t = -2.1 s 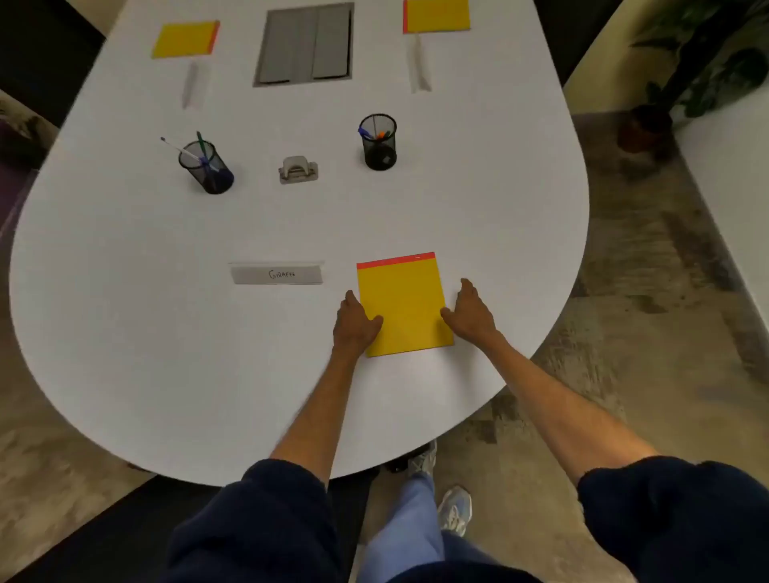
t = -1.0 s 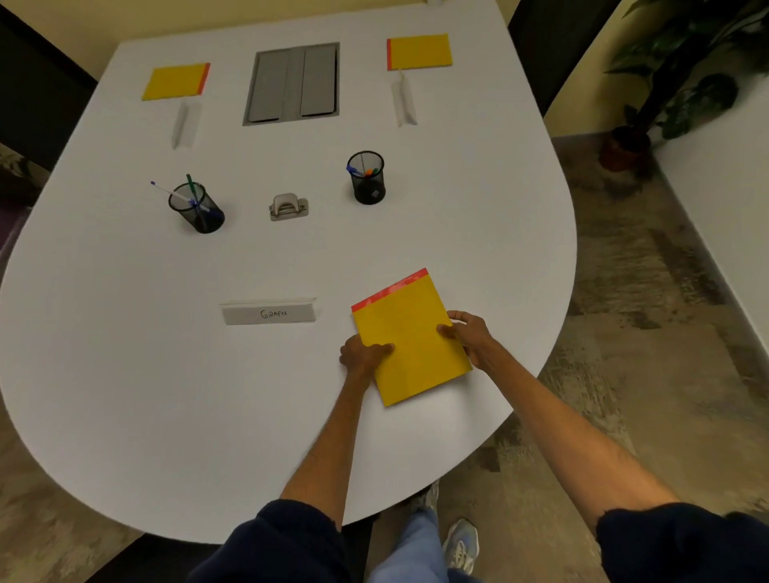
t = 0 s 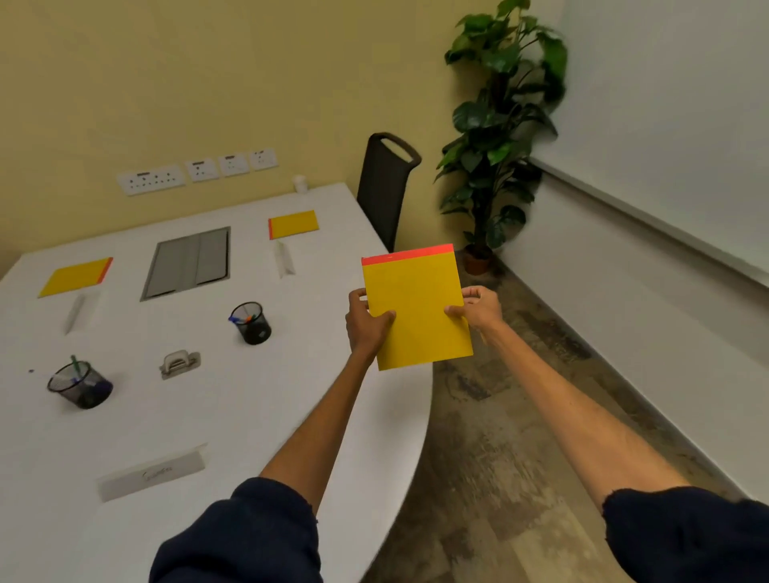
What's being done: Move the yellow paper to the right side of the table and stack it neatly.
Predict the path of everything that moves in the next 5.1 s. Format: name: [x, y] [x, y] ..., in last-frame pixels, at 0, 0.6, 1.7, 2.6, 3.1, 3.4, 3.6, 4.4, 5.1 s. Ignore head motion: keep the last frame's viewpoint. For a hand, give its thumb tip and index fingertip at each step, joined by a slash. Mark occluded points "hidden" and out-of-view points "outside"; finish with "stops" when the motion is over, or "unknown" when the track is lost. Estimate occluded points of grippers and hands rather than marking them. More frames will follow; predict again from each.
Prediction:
yellow notepad with red strip: [417, 307] [548, 264] [502, 162] [433, 107] [378, 100] [350, 108] [334, 116] [297, 136] [268, 180]
left hand: [394, 310]/[368, 294] [522, 265]/[496, 248] [488, 162]/[469, 156] [424, 105]/[407, 102] [368, 102]/[352, 102] [340, 112]/[325, 114] [324, 122]/[310, 125] [304, 153]/[282, 158] [283, 198]/[265, 207]
right hand: [446, 310]/[459, 300] [569, 269]/[578, 261] [515, 167]/[520, 165] [441, 112]/[443, 112] [384, 100]/[385, 99] [353, 111]/[351, 110] [333, 120]/[331, 120] [287, 143]/[280, 141] [273, 194]/[263, 192]

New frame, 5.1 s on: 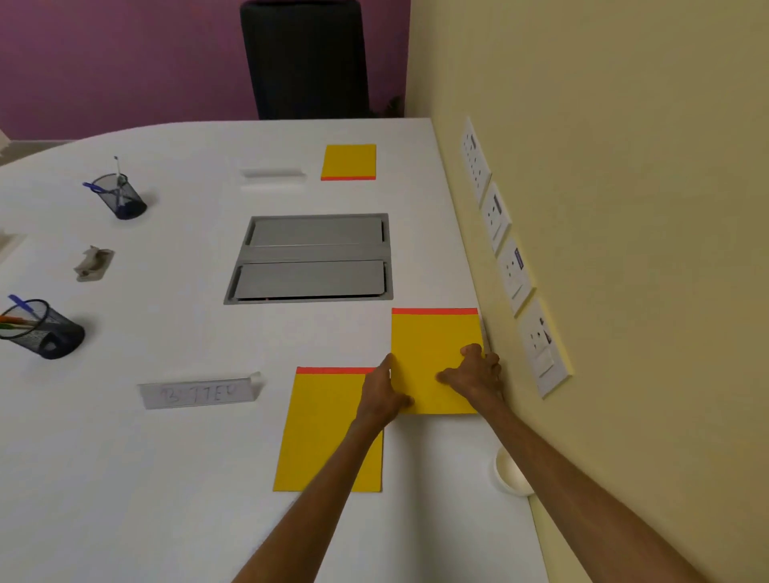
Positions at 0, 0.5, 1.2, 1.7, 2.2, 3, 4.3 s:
yellow notepad with red strip: [437, 361] [447, 361] stops
yellow notepad with red strip: [329, 427] [329, 427] [329, 427] [339, 426] [336, 436] [389, 369] [449, 360]
left hand: [416, 402]/[391, 358] [425, 399]/[405, 363] [399, 385]/[393, 366] [303, 425]/[281, 412] [314, 456]/[283, 442] [364, 390]/[341, 371] [430, 412]/[418, 370]
right hand: [438, 377]/[464, 354] [450, 383]/[469, 354] [443, 379]/[454, 361] [378, 418]/[386, 404] [366, 439]/[371, 434] [422, 374]/[434, 350] [456, 386]/[461, 355]

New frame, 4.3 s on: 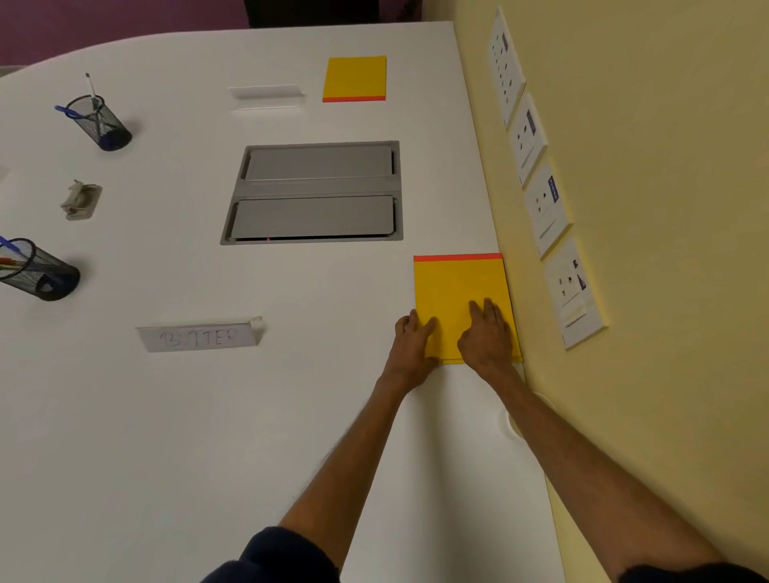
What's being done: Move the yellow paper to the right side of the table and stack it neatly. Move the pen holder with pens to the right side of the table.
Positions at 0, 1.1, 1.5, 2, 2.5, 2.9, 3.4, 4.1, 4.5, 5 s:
black mesh pen holder with pens: [38, 270] [38, 270] [38, 270] [38, 270] [38, 270] [38, 270] [38, 270] [38, 270] [35, 270] [62, 272]
left hand: [440, 360]/[428, 316] [252, 404]/[241, 363] [8, 477]/outside outside outside outside outside outside outside outside
right hand: [470, 334]/[477, 301] [335, 347]/[357, 317] [118, 382]/[166, 322] outside outside outside outside outside outside outside/[5, 254]

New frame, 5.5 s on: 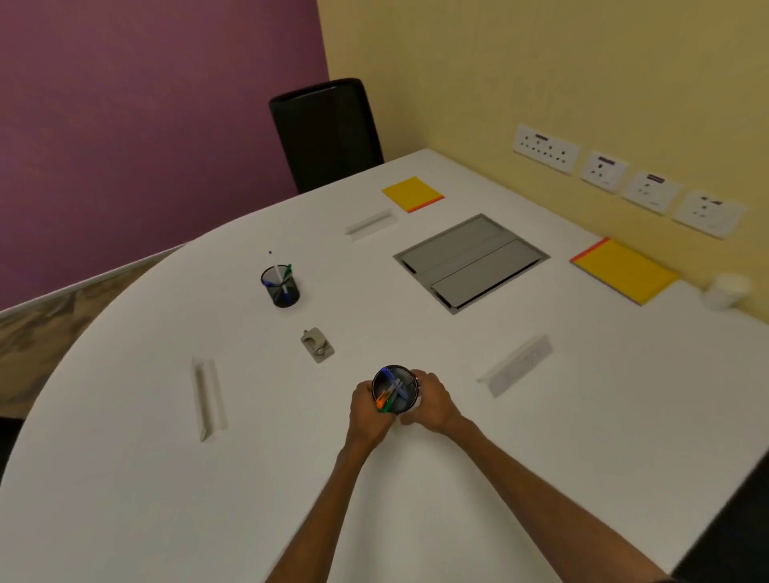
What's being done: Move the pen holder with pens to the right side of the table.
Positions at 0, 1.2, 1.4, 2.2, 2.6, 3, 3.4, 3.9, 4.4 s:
black mesh pen holder with pens: [395, 391] outside outside outside outside outside [699, 266] [617, 233] [583, 221]
left hand: [392, 415]/[390, 397] outside outside outside outside outside [733, 273]/[691, 257] [631, 238]/[608, 227] [588, 235]/[570, 222]
right hand: [401, 424]/[406, 391] outside outside outside outside outside [726, 281]/[701, 245] [630, 243]/[616, 220] [585, 229]/[589, 209]

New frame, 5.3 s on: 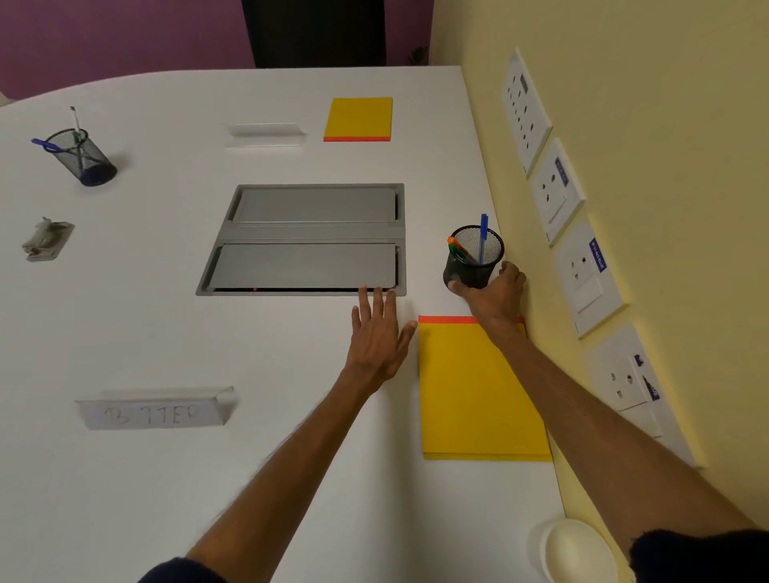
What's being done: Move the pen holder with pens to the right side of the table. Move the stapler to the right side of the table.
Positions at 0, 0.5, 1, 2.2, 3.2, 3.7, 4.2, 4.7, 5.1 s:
left hand: [411, 319]/[387, 289] [358, 317]/[339, 283] [106, 435]/[104, 373] unknown
right hand: [453, 280]/[504, 264] [427, 288]/[467, 275] [234, 385]/[298, 316] unknown

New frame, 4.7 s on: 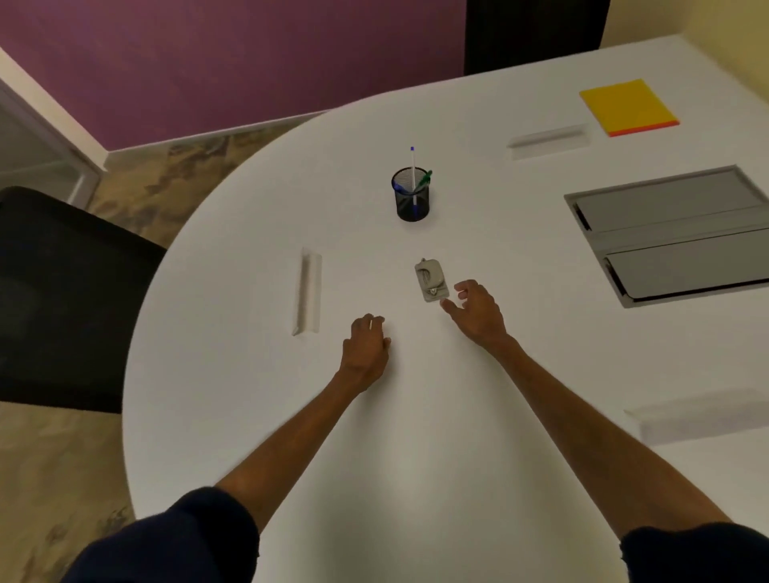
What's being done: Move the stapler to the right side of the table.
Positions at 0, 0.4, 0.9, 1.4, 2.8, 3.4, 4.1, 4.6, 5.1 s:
grey metal stapler / hole punch: [431, 279] [431, 279] [429, 285] [437, 324] outside outside outside outside outside
left hand: [384, 340]/[379, 318] [397, 298]/[410, 262] [404, 305]/[414, 272] [423, 345]/[419, 310] outside outside outside outside outside
right hand: [443, 302]/[456, 290] [424, 295]/[453, 277] [416, 306]/[445, 294] [425, 335]/[443, 347] outside outside outside outside outside

